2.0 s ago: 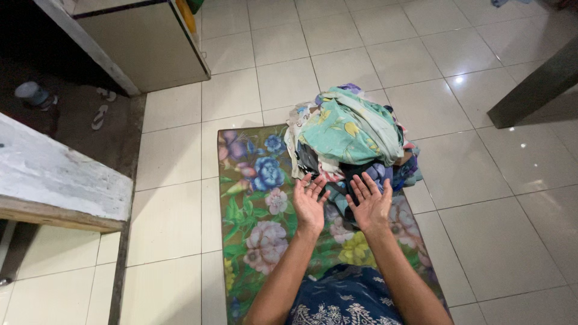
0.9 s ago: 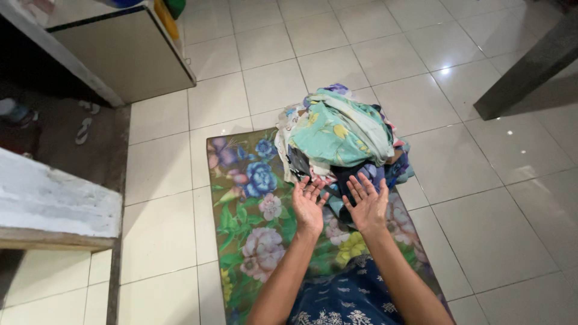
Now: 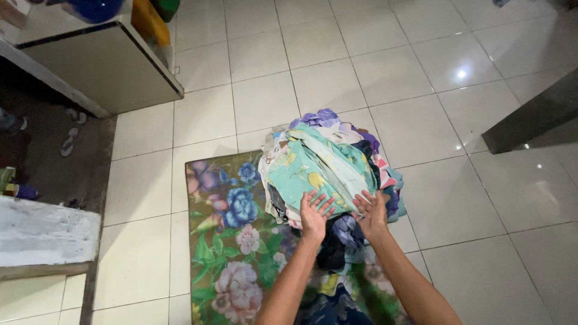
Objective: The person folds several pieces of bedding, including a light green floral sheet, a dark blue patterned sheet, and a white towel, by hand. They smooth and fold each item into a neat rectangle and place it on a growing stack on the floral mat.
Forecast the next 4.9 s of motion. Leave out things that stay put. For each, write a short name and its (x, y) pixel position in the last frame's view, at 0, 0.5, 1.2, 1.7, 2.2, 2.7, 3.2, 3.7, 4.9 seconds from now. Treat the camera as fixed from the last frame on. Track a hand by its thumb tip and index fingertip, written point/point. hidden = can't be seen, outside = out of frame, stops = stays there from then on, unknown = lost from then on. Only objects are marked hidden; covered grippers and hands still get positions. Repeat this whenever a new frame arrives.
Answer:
light green floral sheet: (321, 172) (321, 172) (323, 170) (310, 212) (267, 204) (241, 256) (265, 264) (255, 248) (231, 260)
left hand: (305, 194)/(315, 191) (313, 178)/(318, 179) (325, 178)/(320, 183) (289, 204)/(285, 201) (223, 276)/(232, 263) outside/(149, 298) (193, 299)/(194, 287) (116, 296)/(125, 286) outside/(48, 320)
right hand: (379, 193)/(363, 192) (353, 184)/(373, 174) (342, 177)/(341, 167) (305, 266)/(299, 254) (291, 217)/(273, 213) (208, 264)/(205, 254) (228, 296)/(226, 276) (261, 255)/(260, 249) (263, 271)/(260, 262)

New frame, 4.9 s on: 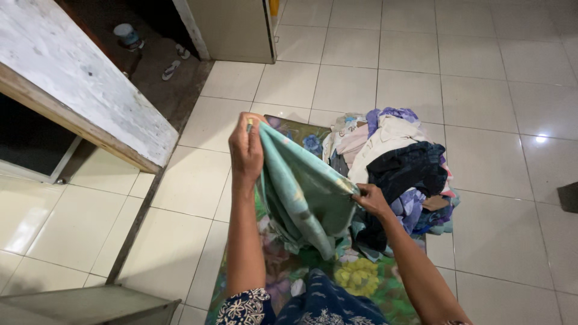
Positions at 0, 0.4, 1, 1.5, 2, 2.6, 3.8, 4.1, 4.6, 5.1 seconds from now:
light green floral sheet: (305, 194) (331, 211) (304, 191) (324, 207) (312, 194) (305, 185) (320, 204) (314, 204) (302, 190) (298, 183)
left hand: (254, 121)/(262, 125) (343, 183)/(346, 155) (264, 122)/(272, 113) (338, 179)/(334, 156) (311, 151)/(309, 141) (280, 129)/(282, 125) (320, 160)/(321, 152) (326, 164)/(317, 155) (297, 137)/(291, 140) (274, 129)/(265, 142)
right hand: (353, 195)/(351, 188) (343, 176)/(341, 171) (335, 206)/(334, 203) (338, 164)/(340, 169) (337, 174)/(341, 166) (344, 149)/(339, 157) (337, 177)/(337, 172) (343, 179)/(336, 162) (330, 186)/(332, 187) (346, 162)/(344, 159)

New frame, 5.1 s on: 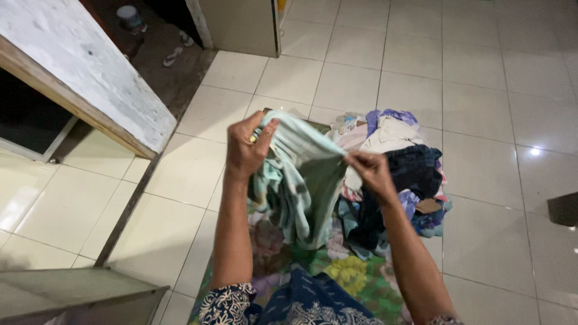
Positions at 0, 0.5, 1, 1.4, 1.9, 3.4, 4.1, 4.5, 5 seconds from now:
light green floral sheet: (298, 179) (328, 202) (290, 167) (279, 159) (316, 192) (314, 185) (327, 209) (326, 213) (323, 193)
left hand: (277, 122)/(268, 136) (315, 172)/(321, 160) (230, 114)/(232, 123) (193, 87)/(197, 103) (332, 162)/(320, 136) (251, 127)/(259, 129) (305, 160)/(310, 155) (311, 169)/(312, 164) (254, 151)/(247, 149)
right hand: (347, 160)/(344, 157) (330, 169)/(334, 154) (350, 211)/(353, 201) (378, 214)/(380, 204) (345, 156)/(349, 158) (400, 151)/(405, 144) (318, 177)/(330, 184) (333, 179)/(335, 179) (411, 157)/(407, 150)

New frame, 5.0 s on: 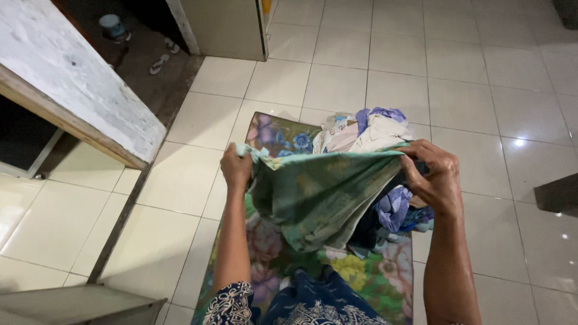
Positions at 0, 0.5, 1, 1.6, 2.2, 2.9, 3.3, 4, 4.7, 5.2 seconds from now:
light green floral sheet: (318, 194) (339, 205) (340, 204) (342, 194) (348, 198) (334, 201) (336, 205) (342, 205) (343, 185) (357, 174)
left hand: (248, 154)/(241, 152) (342, 187)/(344, 174) (310, 184)/(317, 169) (327, 195)/(330, 194) (325, 190)/(328, 186) (338, 152)/(342, 148) (332, 172)/(319, 158) (338, 159)/(346, 152) (306, 208)/(296, 200) (252, 178)/(252, 175)
right hand: (403, 157)/(399, 150) (374, 163)/(367, 158) (394, 157)/(387, 153) (385, 135)/(380, 130) (380, 155)/(374, 147) (364, 161)/(370, 138) (347, 159)/(344, 155) (361, 179)/(363, 145) (392, 135)/(385, 135) (452, 121)/(448, 120)

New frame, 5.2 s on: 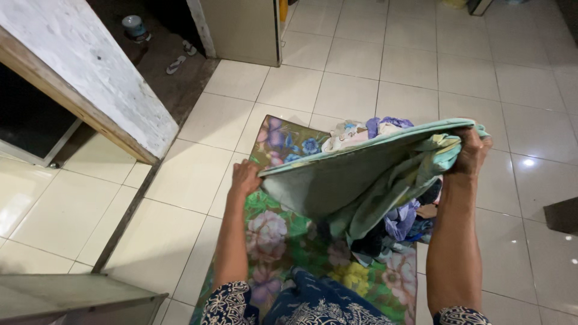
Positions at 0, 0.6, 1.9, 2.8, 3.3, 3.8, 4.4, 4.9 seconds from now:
light green floral sheet: (366, 176) (379, 181) (300, 194) (357, 198) (355, 197) (354, 182) (365, 184) (343, 175)
left hand: (261, 177)/(262, 173) (268, 182)/(275, 181) (332, 101)/(344, 97) (347, 186)/(348, 176) (352, 206)/(354, 190) (369, 226)/(358, 196) (294, 193)/(293, 186) (256, 161)/(250, 156)
right hand: (461, 127)/(457, 126) (496, 135)/(490, 136) (351, 130)/(347, 136) (378, 108)/(381, 137) (387, 109)/(391, 135) (413, 98)/(417, 126) (488, 88)/(477, 114) (448, 99)/(443, 126)

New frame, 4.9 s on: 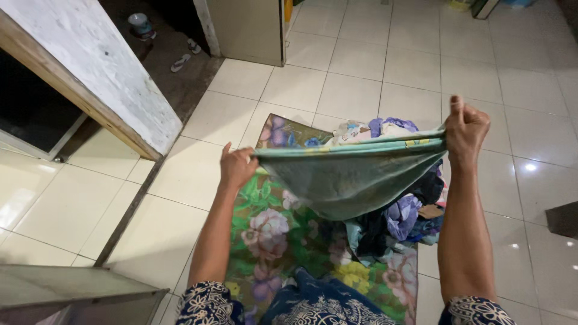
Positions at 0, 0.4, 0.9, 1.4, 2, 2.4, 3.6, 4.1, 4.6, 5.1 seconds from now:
light green floral sheet: (348, 173) (298, 162) (307, 156) (297, 166) (306, 177) (302, 192) (258, 101) (265, 171) (269, 184) (273, 184)
left hand: (259, 159)/(253, 154) (229, 99)/(223, 103) (192, 100)/(189, 99) (183, 115)/(183, 106) (188, 144)/(187, 142) (190, 165)/(191, 163) (174, 99)/(176, 98) (205, 190)/(207, 188) (219, 182)/(220, 182) (244, 164)/(246, 162)
right hand: (455, 97)/(449, 124) (379, 179)/(380, 158) (421, 146)/(420, 136) (411, 134)/(412, 126) (402, 153)/(403, 146) (386, 186)/(383, 180) (326, 106)/(324, 104) (323, 213)/(319, 210) (318, 199)/(317, 199) (308, 166)/(307, 165)

